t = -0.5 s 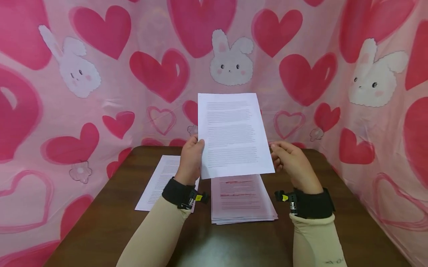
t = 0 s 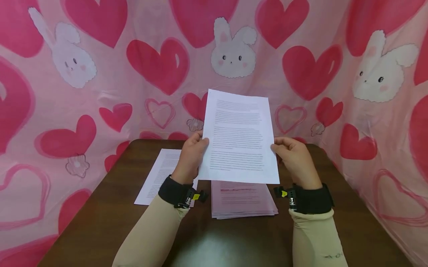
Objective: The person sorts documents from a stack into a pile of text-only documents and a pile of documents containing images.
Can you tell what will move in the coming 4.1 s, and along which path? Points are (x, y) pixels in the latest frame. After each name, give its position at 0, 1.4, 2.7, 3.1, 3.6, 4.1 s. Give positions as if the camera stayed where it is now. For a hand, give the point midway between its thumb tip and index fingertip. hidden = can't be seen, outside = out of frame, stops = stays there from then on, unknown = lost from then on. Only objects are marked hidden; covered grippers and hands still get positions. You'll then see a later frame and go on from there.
plain printed text sheet: (238, 136) (250, 136) (273, 161) (285, 169) (298, 175) (302, 178)
left hand: (206, 133) (209, 138) (209, 142) (209, 143) stops
right hand: (270, 143) (282, 139) (303, 161) (316, 169) (326, 178) (331, 179)

